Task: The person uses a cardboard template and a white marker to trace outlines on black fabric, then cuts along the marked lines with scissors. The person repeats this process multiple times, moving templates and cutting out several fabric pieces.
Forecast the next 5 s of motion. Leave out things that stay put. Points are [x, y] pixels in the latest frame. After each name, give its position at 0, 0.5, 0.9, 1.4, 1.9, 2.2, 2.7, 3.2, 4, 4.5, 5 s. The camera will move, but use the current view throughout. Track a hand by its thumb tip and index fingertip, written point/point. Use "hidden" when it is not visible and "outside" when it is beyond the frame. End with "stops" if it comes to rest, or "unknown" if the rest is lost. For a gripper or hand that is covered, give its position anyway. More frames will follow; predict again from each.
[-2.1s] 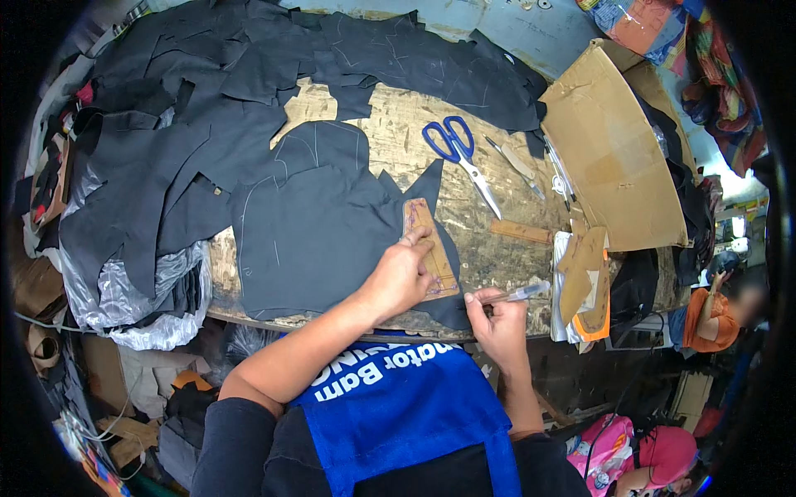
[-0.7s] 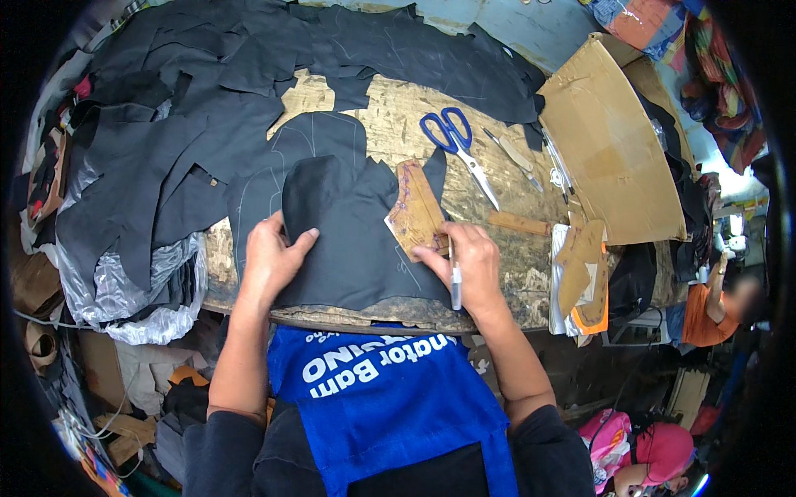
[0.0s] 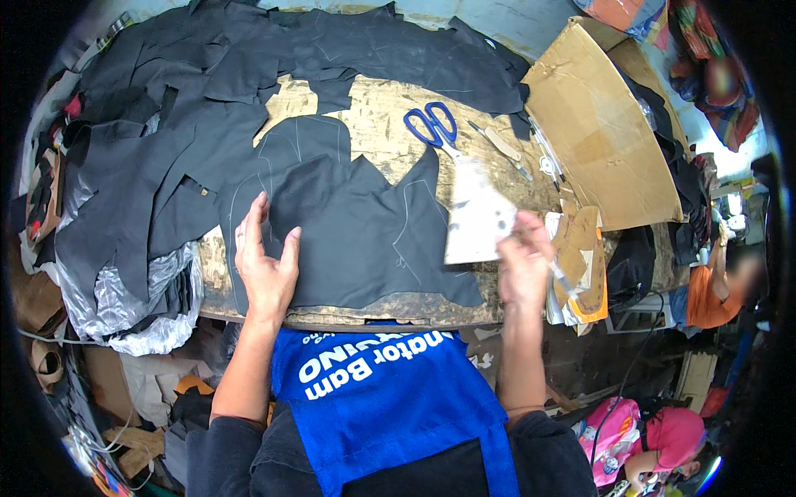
cardboard shoe template, brown with a white spotted side: [476, 221] [359, 259] [362, 249] [366, 238] [358, 254] [336, 261] [328, 298] [344, 273] [344, 271] [345, 272] [359, 258]
clear white-ink marking pen: [562, 280] [491, 316] [509, 323] [445, 304] [411, 287] [385, 295] [397, 316] [426, 311] [428, 312] [447, 268] [336, 272]
black fabric piece with pointed corners: [361, 236] [376, 225] [376, 225] [376, 225] [333, 237] [339, 228] stops
left hand: [287, 229]/[261, 196] [362, 270]/[355, 233] [362, 285]/[344, 227] [392, 317]/[396, 287] [300, 276]/[271, 233] [300, 274]/[282, 231] [300, 303]/[297, 264] [300, 278]/[289, 258] [398, 369]/[382, 313] [394, 372]/[379, 317] [395, 369]/[384, 323]
right hand: [497, 238]/[517, 214] [446, 291]/[448, 290] [476, 285]/[474, 278] [428, 279]/[422, 263] [378, 298]/[390, 256] [358, 304]/[369, 267] [376, 307]/[369, 295] [396, 298]/[405, 286] [405, 288]/[408, 287] [387, 264]/[384, 254] [295, 300]/[300, 293]

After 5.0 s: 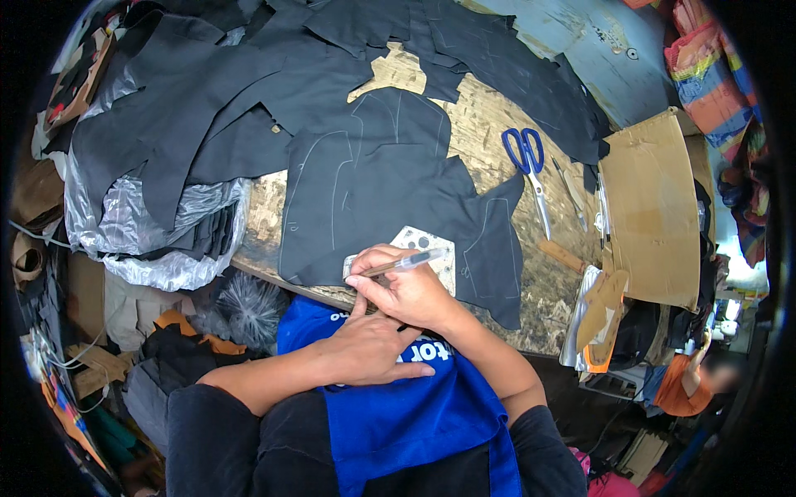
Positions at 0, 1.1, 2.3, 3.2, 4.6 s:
cardboard shoe template, brown with a white spotted side: [420, 252] [387, 261] [413, 264] [423, 264] [275, 187]
clear white-ink marking pen: [404, 262] [447, 228] [443, 323] [532, 315] [479, 300]
left hand: [428, 372]/[422, 322] [431, 370]/[417, 309] [431, 235]/[417, 234] [406, 302]/[423, 226] [280, 224]/[277, 212]
right hand: [351, 279]/[356, 272] [408, 222]/[414, 224] [393, 307]/[399, 305] [484, 288]/[486, 290] [424, 283]/[424, 286]

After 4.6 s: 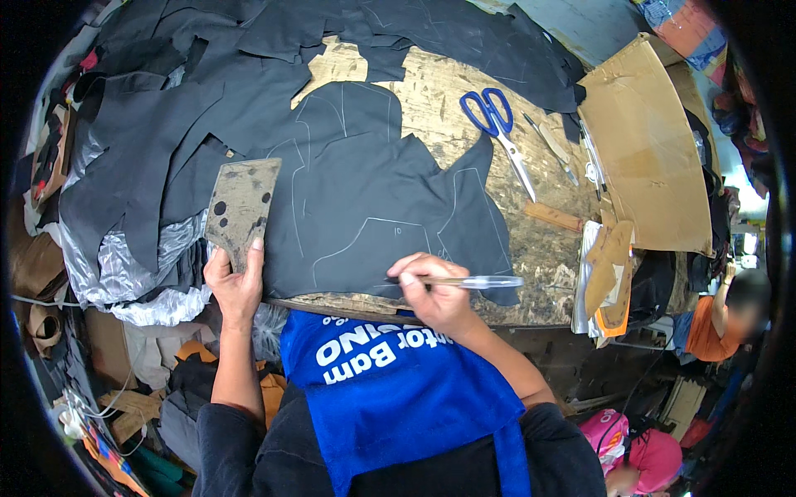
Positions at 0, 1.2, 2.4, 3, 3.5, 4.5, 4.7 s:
cardboard shoe template, brown with a white spotted side: [241, 209] [385, 259] [386, 249] [381, 253] [378, 253] [368, 188] [376, 187]
clear white-ink marking pen: [463, 282] [471, 305] [409, 305] [528, 281] [515, 285] [445, 216] [513, 181]
left hand: [253, 243]/[248, 233] [349, 279]/[348, 250] [345, 273]/[330, 253] [336, 270]/[323, 249] [333, 271]/[319, 252] [417, 284]/[408, 224] [421, 278]/[394, 211]
right hand: [400, 274]/[402, 277] [435, 280]/[444, 263] [362, 302]/[362, 294] [487, 261]/[481, 259] [473, 259]/[472, 260] [422, 187]/[416, 172] [460, 147]/[451, 135]

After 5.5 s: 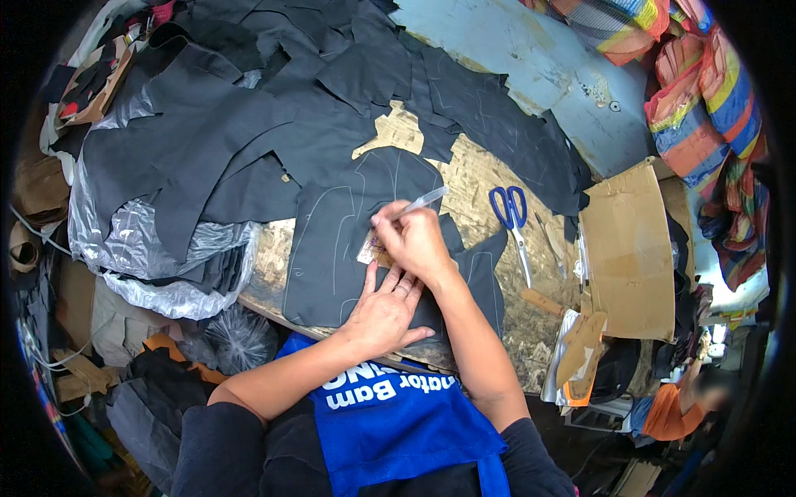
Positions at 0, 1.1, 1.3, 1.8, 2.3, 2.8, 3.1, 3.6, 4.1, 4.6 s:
cardboard shoe template, brown with a white spotted side: [376, 248] [400, 250] [400, 245] [415, 248] [409, 250] [365, 184] [363, 183] [415, 231] [497, 312] [559, 336]
clear white-ink marking pen: [417, 205] [498, 264] [493, 273] [408, 267] [502, 277] [451, 231] [457, 233] [473, 267] [549, 363] [479, 316]
black fabric piece with pointed corners: [417, 304] [417, 304] [417, 304] [417, 304] [417, 304] [417, 304] [417, 304] [417, 304] [433, 287] [409, 279]
left hand: [429, 333]/[418, 273] [424, 334]/[412, 275] [420, 331]/[415, 269] [372, 310]/[395, 209] [386, 299]/[397, 227] [364, 197]/[331, 177] [361, 196]/[331, 175] [396, 230]/[393, 217] [418, 308]/[419, 261] [365, 260]/[359, 231]
right hand: [378, 220]/[380, 222] [457, 257]/[458, 262] [452, 276]/[454, 281] [365, 264]/[365, 256] [470, 275]/[472, 279] [412, 219]/[413, 224] [415, 220]/[415, 226] [453, 231]/[471, 217] [539, 302]/[559, 294] [480, 298]/[497, 285]

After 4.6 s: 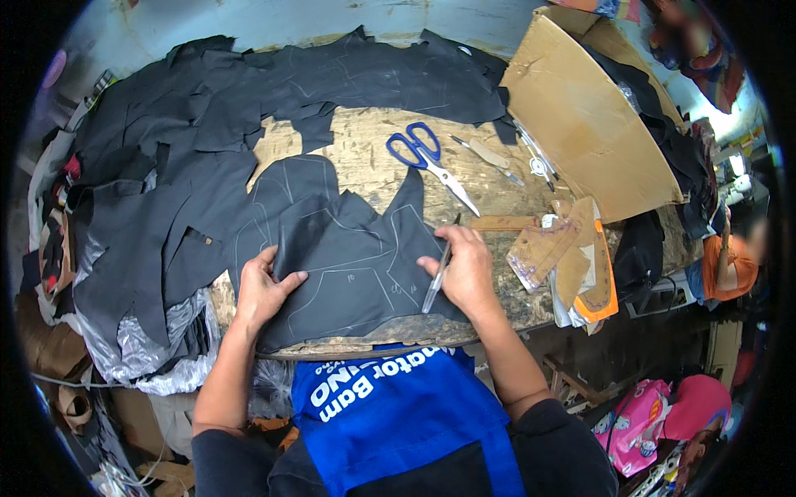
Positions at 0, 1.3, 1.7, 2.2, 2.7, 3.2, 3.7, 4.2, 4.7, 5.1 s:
clear white-ink marking pen: [439, 271] hidden hidden [683, 122] [363, 245] [657, 146] [682, 115] [328, 348] [378, 274] [359, 299]
black fabric piece with pointed corners: [354, 267] [510, 115] [676, 150] [690, 173] hidden hidden hidden hidden hidden hidden
black fabric piece with rounded top and traced outlines: [289, 186] [289, 186] [289, 186] [289, 186] [307, 262] [317, 260] stops
jagged black fabric piece with many traced outlines: hidden hidden hidden hidden hidden [653, 114] [652, 100] [323, 270] [291, 262] [299, 277]
left hand: [303, 272]/[290, 248] [224, 237]/[255, 219] [190, 241]/[223, 216] [177, 243]/[208, 220] [189, 240]/[215, 221] [198, 237]/[222, 220] [204, 237]/[226, 220] [203, 238]/[233, 220] [178, 269]/[202, 227] [256, 255]/[201, 214]
right hand: [433, 252]/[441, 231] [573, 61]/[567, 48] [691, 147]/[689, 156] [692, 115]/[706, 128] [354, 242]/[364, 223] [664, 142]/[673, 129] [690, 111]/[690, 95] [320, 349]/[307, 329] [354, 276]/[315, 259] [319, 285]/[317, 265]

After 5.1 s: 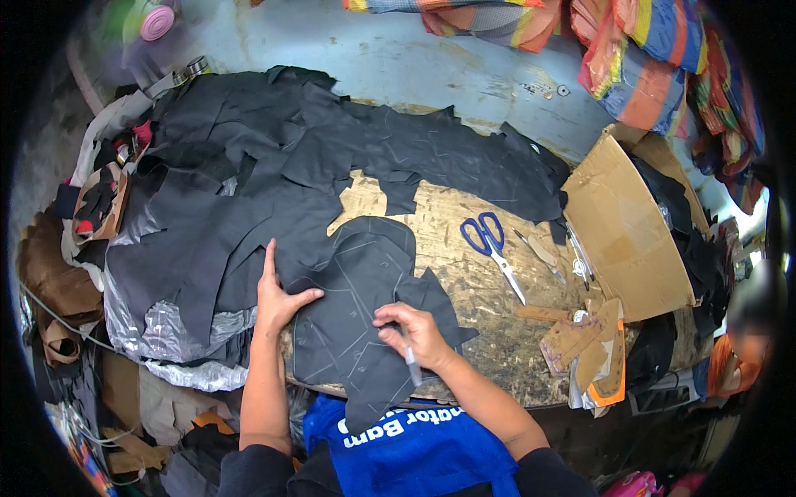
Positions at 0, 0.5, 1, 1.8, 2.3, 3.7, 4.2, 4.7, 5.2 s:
clear white-ink marking pen: [409, 354] [460, 463] [488, 350] [498, 284] [533, 274] [532, 322] [564, 272] [519, 256] [527, 241]
black fabric piece with rounded top and traced outlines: [386, 232] [395, 233] [375, 223] [333, 314] [354, 313] hidden hidden hidden hidden
jagged black fabric piece with many traced outlines: [363, 323] [363, 316] [349, 310] [276, 274] [273, 260] stops
long black fabric piece with traced outlines: hidden hidden hidden hidden hidden [391, 309] [402, 309] [363, 309] [427, 310]
narrow brown cardboard strip: [544, 314] [544, 314] [544, 314] [544, 314] [544, 314] hidden [550, 286] [556, 282] [561, 277]
left hand: [319, 291]/[275, 237] [305, 285]/[300, 279] [287, 271]/[285, 273] [216, 247]/[212, 238] [384, 178]/[374, 163] [359, 327]/[354, 283] [379, 288]/[373, 271] [362, 289]/[364, 297] [377, 330]/[417, 320]
right hand: [376, 334]/[378, 317] outside outside [498, 272]/[497, 259] [532, 265]/[539, 252] [538, 320]/[537, 305] [549, 266]/[559, 256] [533, 248]/[526, 232] [474, 273]/[472, 264]

